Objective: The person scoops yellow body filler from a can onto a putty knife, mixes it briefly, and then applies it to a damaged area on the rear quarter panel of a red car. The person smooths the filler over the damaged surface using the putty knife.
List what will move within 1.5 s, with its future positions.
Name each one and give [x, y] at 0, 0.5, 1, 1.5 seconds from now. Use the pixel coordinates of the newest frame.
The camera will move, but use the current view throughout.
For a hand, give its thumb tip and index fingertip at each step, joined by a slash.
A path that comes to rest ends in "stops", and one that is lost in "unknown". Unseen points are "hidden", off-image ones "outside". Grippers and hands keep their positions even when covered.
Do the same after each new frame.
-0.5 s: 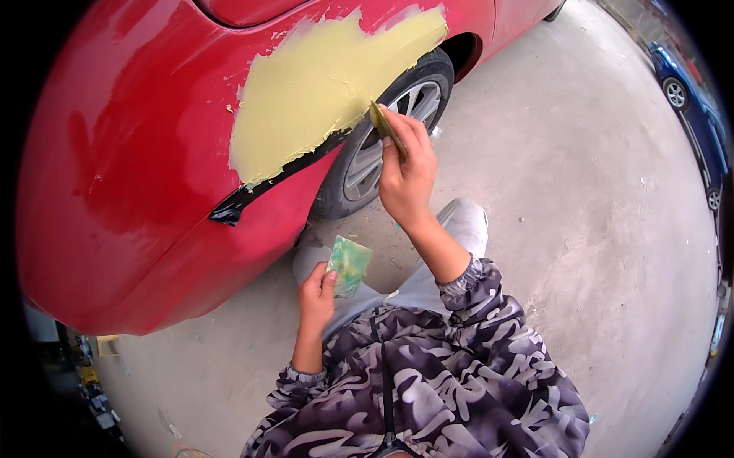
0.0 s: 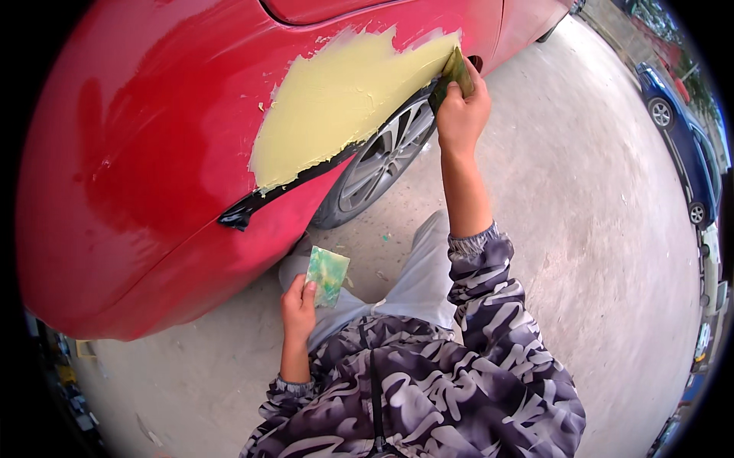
dark putty knife: [456, 72] [385, 131] [388, 167] [400, 207]
green plastic spreader: [326, 276] [313, 283] [327, 269] [356, 235]
left hand: [312, 282]/[314, 280] [297, 289]/[304, 282] [307, 272]/[314, 264] [339, 235]/[346, 228]
right hand: [457, 83]/[460, 58] [390, 145]/[384, 110] [399, 186]/[389, 158] [405, 214]/[391, 193]

